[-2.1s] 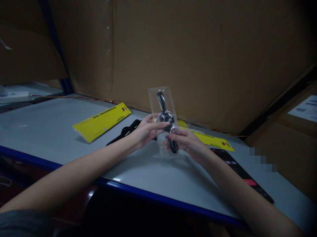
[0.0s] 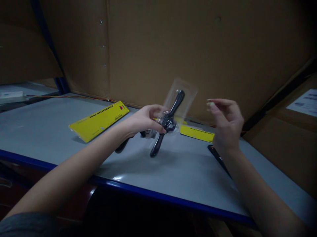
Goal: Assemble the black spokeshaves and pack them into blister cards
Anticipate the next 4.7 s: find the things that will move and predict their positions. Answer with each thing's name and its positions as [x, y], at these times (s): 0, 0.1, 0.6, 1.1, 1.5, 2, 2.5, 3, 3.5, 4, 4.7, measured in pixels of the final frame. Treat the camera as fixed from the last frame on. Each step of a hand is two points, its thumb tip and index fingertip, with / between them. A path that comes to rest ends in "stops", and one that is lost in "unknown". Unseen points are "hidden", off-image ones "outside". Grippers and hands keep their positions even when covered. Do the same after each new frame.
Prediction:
black spokeshave: [167, 122] [169, 113] [169, 132] [155, 131] [150, 135] [150, 136] [150, 131] [135, 115] [127, 110] [130, 111] [146, 116]
clear plastic blister: [171, 117] [176, 101] [170, 132] [157, 133] [153, 138] [152, 140] [152, 134] [134, 113] [126, 108] [128, 108] [147, 113]
yellow and white backing card: [203, 135] [203, 135] [203, 135] [203, 135] [205, 136] [204, 132] [205, 127] [191, 147] [186, 158] [184, 159] [174, 158]
left hand: [166, 132]/[172, 113] [167, 126]/[172, 107] [158, 125]/[162, 104] [165, 128]/[164, 126] [160, 134]/[161, 130] [161, 134]/[162, 131] [157, 128]/[158, 125] [137, 110]/[133, 106] [130, 105]/[125, 101] [134, 106]/[129, 101] [158, 120]/[154, 115]
right hand: [212, 107]/[210, 101] [212, 104]/[196, 111] [170, 136]/[165, 128] [167, 130]/[159, 131] [196, 137]/[194, 127] [194, 134]/[195, 122] [197, 126]/[198, 125] [177, 124]/[175, 113] [169, 141]/[164, 130] [167, 142]/[162, 132] [162, 135]/[161, 134]

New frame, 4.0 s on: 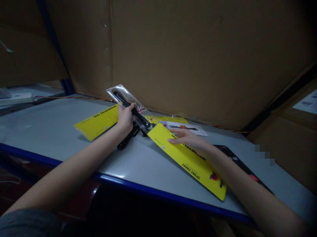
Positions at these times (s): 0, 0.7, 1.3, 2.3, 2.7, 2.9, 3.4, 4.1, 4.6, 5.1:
black spokeshave: [133, 111] [147, 115] hidden hidden hidden hidden [120, 115] hidden hidden [116, 117]
clear plastic blister: [131, 109] [148, 113] [169, 112] hidden hidden hidden [118, 117] [112, 131] [114, 122] [114, 122]
yellow and white backing card: [186, 158] [175, 157] [171, 156] [145, 120] [123, 111] [112, 114] [115, 118] [111, 133] [112, 123] [112, 123]
left hand: [136, 106]/[131, 101] [160, 119]/[156, 115] [173, 136]/[172, 133] [158, 111]/[157, 104] [128, 107]/[129, 102] [126, 109]/[132, 104] [127, 118]/[124, 109] [132, 127]/[126, 125] [131, 121]/[127, 122] [133, 127]/[128, 127]
right hand: [169, 141]/[163, 131] [163, 135]/[163, 134] [170, 126]/[174, 124] [190, 113]/[181, 117] [184, 115]/[178, 119] [183, 116]/[178, 119] [183, 117]/[177, 119] [179, 121]/[175, 123] [178, 123]/[176, 124] [154, 133]/[156, 132]

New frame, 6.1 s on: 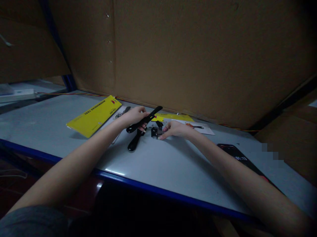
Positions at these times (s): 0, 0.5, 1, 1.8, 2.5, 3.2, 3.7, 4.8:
black spokeshave: [146, 120] [147, 120] [154, 133] [159, 146] [150, 126] [144, 120] stops
flat metal blade: [159, 133] [162, 131] [175, 132] [164, 143] [153, 125] [147, 120] [145, 118] [145, 118]
left hand: [150, 114]/[150, 115] [152, 115]/[152, 116] [165, 126]/[167, 131] [177, 127]/[182, 150] [156, 123]/[160, 125] [149, 116]/[153, 117] [147, 115]/[151, 115] [150, 116]/[154, 117]
right hand: [159, 139]/[165, 135] [161, 135]/[169, 133] [179, 130]/[173, 124] [168, 145]/[159, 139] [176, 126]/[173, 125] [153, 134]/[152, 130] [154, 129]/[153, 128] [156, 123]/[158, 123]

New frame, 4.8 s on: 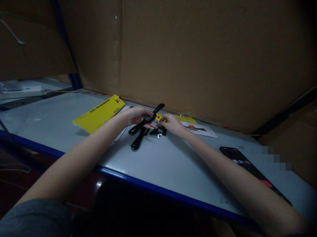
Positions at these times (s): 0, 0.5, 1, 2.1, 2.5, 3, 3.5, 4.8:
black spokeshave: [148, 118] [146, 116] [147, 119] [152, 134] [153, 137] [157, 138] stops
flat metal blade: [149, 117] [146, 115] [147, 117] hidden hidden [162, 134] [160, 133] hidden
small silver screw: [160, 123] [166, 121] [159, 125] hidden hidden [167, 129] [162, 131] [163, 132]
left hand: [154, 116]/[157, 117] [151, 113]/[152, 114] [153, 115]/[155, 117] [166, 115]/[170, 134] [161, 142]/[168, 143] [162, 141]/[171, 140] [162, 139]/[170, 140] [163, 140]/[171, 137]
right hand: [159, 123]/[161, 123] [167, 120]/[170, 116] [161, 126]/[159, 128] [159, 129]/[157, 129] [158, 133]/[159, 133] [170, 131]/[169, 126] [169, 133]/[161, 131] [169, 136]/[161, 131]

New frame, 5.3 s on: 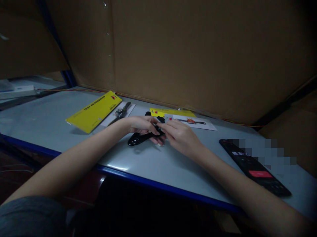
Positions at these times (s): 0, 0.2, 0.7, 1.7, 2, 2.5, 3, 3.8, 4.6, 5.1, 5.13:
black spokeshave: [154, 133] [154, 133] [155, 132] [158, 133] [158, 130] [160, 131] [160, 126] [162, 126] stops
small silver screw: [158, 127] [158, 127] [159, 125] [160, 126] [161, 123] [162, 122] [164, 121] stops
left hand: [160, 136]/[168, 132] [161, 134]/[167, 131] [161, 136]/[169, 132] [162, 134]/[172, 129] [161, 131]/[170, 127] [164, 134]/[173, 128] [162, 117]/[170, 122] [163, 121]/[169, 120] stops
right hand: [165, 132]/[157, 127] [164, 132]/[158, 129] [164, 130]/[157, 126] [164, 128]/[160, 127] [166, 127]/[158, 120] [165, 125]/[162, 123] [167, 124]/[164, 120] [166, 124]/[165, 121] [167, 121]/[169, 126] [167, 123]/[169, 119] [167, 123]/[169, 121]

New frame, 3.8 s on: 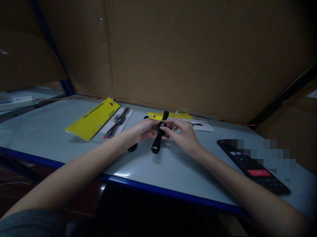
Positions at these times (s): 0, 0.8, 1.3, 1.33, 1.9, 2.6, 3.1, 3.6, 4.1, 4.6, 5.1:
right hand: [164, 128]/[163, 125] [165, 125]/[168, 130] [165, 127]/[168, 123] [165, 127]/[168, 125] [165, 129]/[167, 127] [166, 125]/[170, 133] [165, 125]/[169, 134] [164, 127]/[170, 133] [165, 128]/[169, 130] [164, 130]/[165, 126] [167, 123]/[168, 133]

